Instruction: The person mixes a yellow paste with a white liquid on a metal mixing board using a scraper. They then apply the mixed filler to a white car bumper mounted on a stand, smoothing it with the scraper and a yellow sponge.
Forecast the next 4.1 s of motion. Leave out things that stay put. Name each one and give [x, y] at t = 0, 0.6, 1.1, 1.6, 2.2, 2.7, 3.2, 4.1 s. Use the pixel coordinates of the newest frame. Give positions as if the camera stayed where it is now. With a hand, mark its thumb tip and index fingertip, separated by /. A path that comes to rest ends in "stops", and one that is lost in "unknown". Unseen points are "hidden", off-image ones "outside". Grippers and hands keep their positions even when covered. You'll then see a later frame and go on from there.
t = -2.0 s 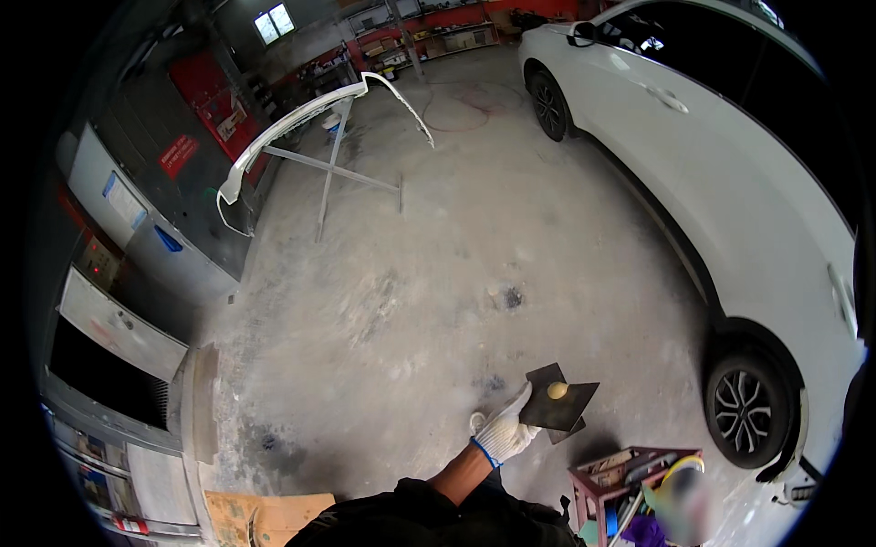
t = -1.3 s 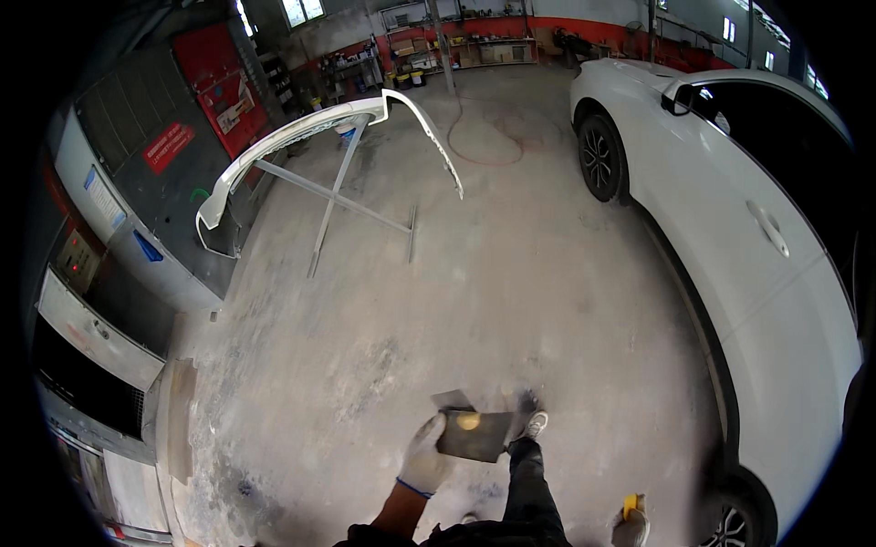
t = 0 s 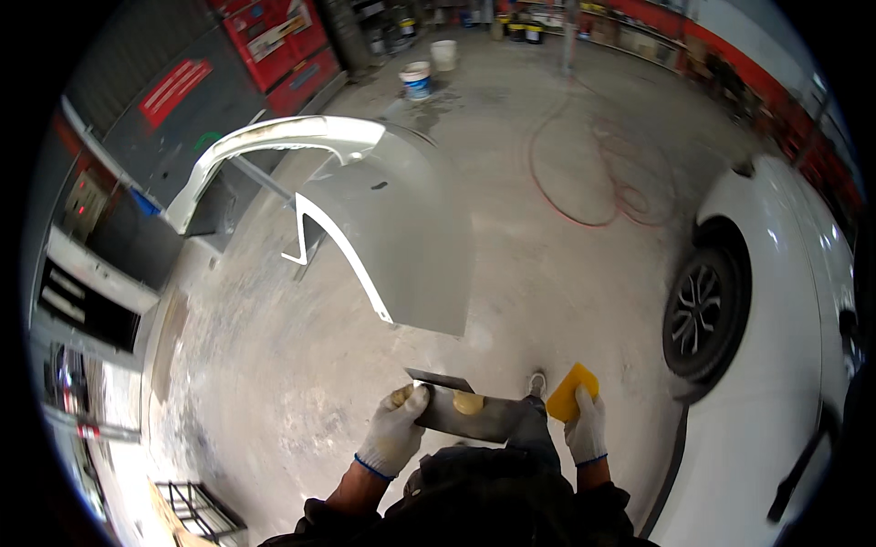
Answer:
metal mixing board with yellow filler: [469, 414] [436, 234] [403, 212] [272, 236] [287, 216] [283, 215] [283, 210] [277, 209]
flat metal scraper: [441, 380] [387, 224] [366, 213] [224, 237] [238, 202] [239, 197] [244, 189] [281, 203]
yellow plastic spreader: [572, 392] [488, 222] [430, 209] [433, 201] [404, 191] [410, 192] [404, 197] [399, 194]
left hand: [416, 387]/[435, 393] [386, 244]/[408, 255] [367, 227]/[383, 235] [230, 258]/[233, 253] [276, 220]/[235, 214] [281, 216]/[237, 211] [289, 207]/[245, 206] [284, 200]/[243, 203]
right hand: [582, 388]/[576, 378] [502, 237]/[499, 223] [439, 225]/[435, 212] [430, 193]/[432, 193] [405, 193]/[407, 189] [409, 196]/[412, 191] [404, 204]/[407, 195] [401, 199]/[404, 190]

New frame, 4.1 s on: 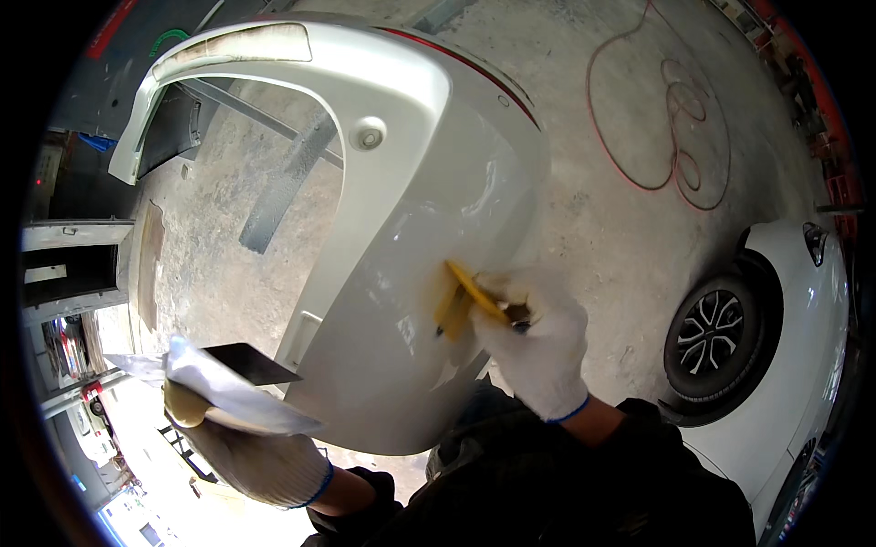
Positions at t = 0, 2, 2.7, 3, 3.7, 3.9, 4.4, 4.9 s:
metal mixing board with yellow filler: [235, 392] [241, 400] [380, 446] [381, 433] [217, 360] [219, 361] [213, 365] [200, 451]
flat metal scraper: [235, 362] [243, 366] [263, 372] [274, 335] [219, 322] [224, 329] [219, 331] [195, 419]
yellow plastic spreader: [478, 293] [461, 316] [586, 327] [547, 369] [496, 304] [476, 341] [502, 354] [551, 332]
left hand: [244, 389]/[168, 383] [233, 399]/[179, 386] [220, 421]/[256, 389] [208, 403]/[249, 382] [230, 361]/[155, 338] [224, 362]/[153, 339] [217, 358]/[161, 345] [182, 437]/[140, 435]
right hand: [483, 308]/[489, 286] [467, 335]/[474, 315] [596, 347]/[609, 279] [549, 407]/[572, 335] [495, 322]/[503, 300] [481, 357]/[489, 338] [501, 365]/[509, 342] [564, 325]/[560, 298]

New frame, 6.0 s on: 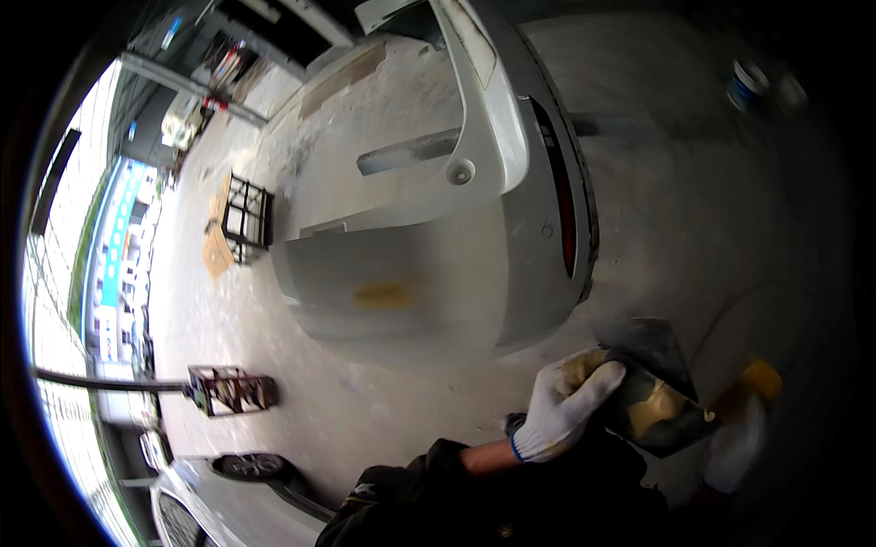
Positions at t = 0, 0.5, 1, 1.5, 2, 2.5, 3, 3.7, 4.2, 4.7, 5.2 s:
metal mixing board with yellow filler: [657, 410] [759, 143] [717, 45] outside outside outside outside outside outside outside outside
flat metal scraper: [646, 349] [713, 101] [677, 20] outside outside outside outside outside outside outside outside
yellow plastic spreader: [753, 387] [796, 176] [754, 59] outside outside outside outside outside outside outside outside
left hand: [612, 369]/[625, 365] [713, 113]/[719, 127] [685, 29]/[691, 35] outside outside outside outside outside outside outside outside
right hand: [735, 416]/[753, 396] [803, 167]/[793, 150] [754, 47]/[748, 40] outside outside outside outside outside outside stops

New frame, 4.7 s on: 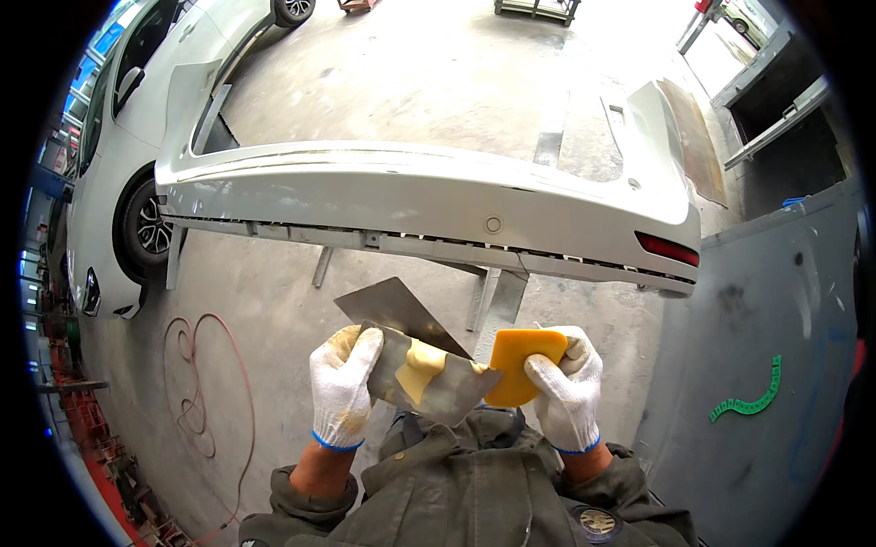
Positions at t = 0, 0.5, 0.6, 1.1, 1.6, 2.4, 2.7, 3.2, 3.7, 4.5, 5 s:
metal mixing board with yellow filler: [430, 379] [430, 377] [433, 377] [370, 386] [384, 374] [453, 383] [523, 413] [518, 349] [540, 376] [468, 385] [539, 410]
flat metal scraper: [391, 310] [397, 308] [401, 306] [350, 327] [369, 315] [445, 307] [541, 340] [631, 345] [594, 373] [618, 319] [484, 335]
yellow plastic spreader: [524, 366] [526, 362] [523, 366] [501, 360] [496, 335] [502, 319] stops
left hand: [371, 333]/[387, 334] [372, 325]/[388, 329] [374, 324]/[390, 326] [315, 329]/[338, 330] [332, 317]/[351, 316] [416, 316]/[432, 325] [489, 350]/[505, 345] [448, 326]/[461, 319] [533, 398]/[538, 372] [391, 331]/[430, 336] [475, 393]/[482, 376]
right hand: [533, 358]/[537, 335] [534, 353]/[533, 331] [528, 360]/[525, 337] [508, 349]/[510, 330] [507, 322]/[522, 308] [539, 335]/[551, 298] [573, 333]/[558, 317] [651, 333]/[641, 319] [623, 354]/[610, 344] [608, 346]/[612, 320] [524, 356]/[505, 321]

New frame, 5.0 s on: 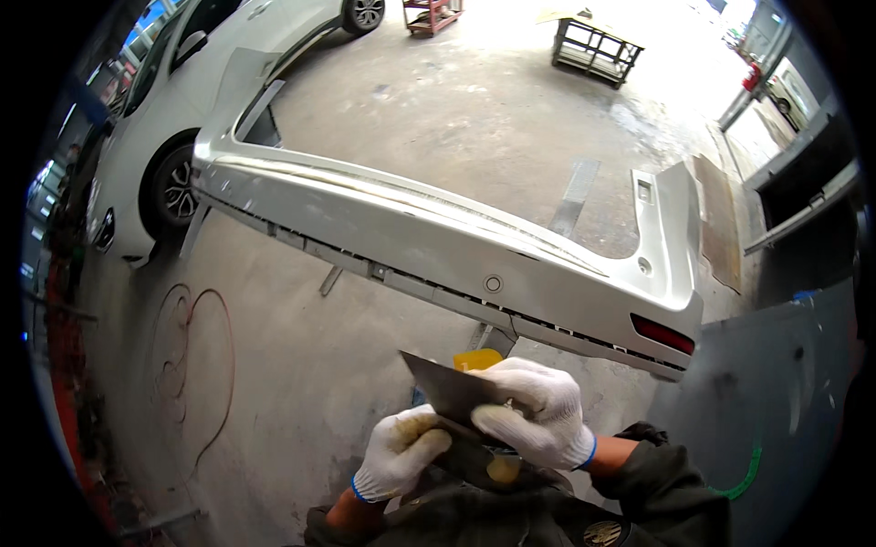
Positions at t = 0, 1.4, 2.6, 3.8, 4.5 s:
metal mixing board with yellow filler: [495, 465] [457, 471] [444, 474] [442, 464] [456, 272]
flat metal scraper: [454, 388] [363, 428] [359, 431] [522, 381] [522, 320]
left hand: [439, 437]/[450, 423] [374, 461]/[390, 449] [365, 463]/[381, 449] [419, 417]/[442, 412] [415, 240]/[437, 249]
right hand: [487, 415]/[477, 380] [558, 347]/[530, 279] [531, 330]/[498, 269] [559, 381]/[544, 363] [518, 357]/[521, 326]

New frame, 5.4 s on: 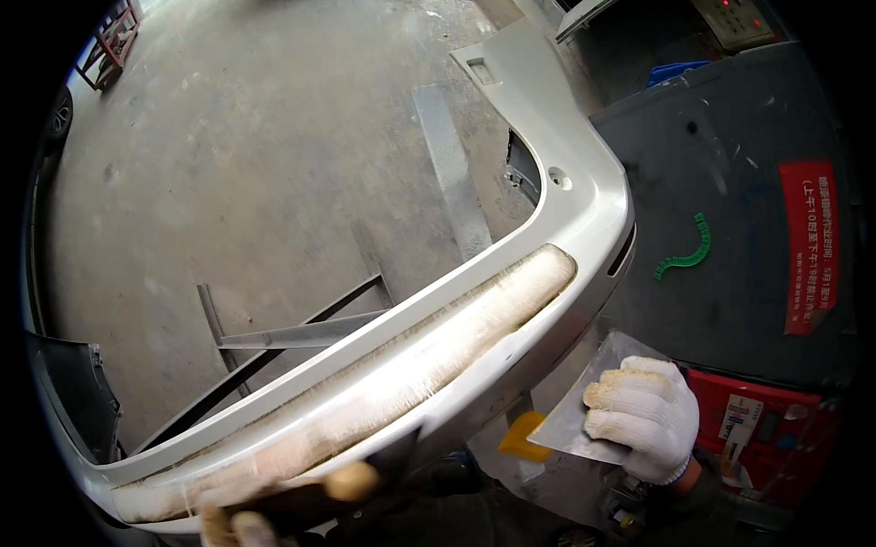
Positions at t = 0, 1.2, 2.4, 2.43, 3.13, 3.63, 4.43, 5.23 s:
flat metal scraper: [600, 399] [534, 358] [528, 357] [528, 357] [542, 372] [533, 365] [531, 371] [525, 363]
right hand: [585, 441]/[591, 423] [535, 399]/[524, 379] [525, 399]/[519, 378] [525, 399]/[519, 378] [538, 415]/[530, 402] [517, 414]/[524, 392] [522, 420]/[523, 401] [521, 404]/[515, 386]

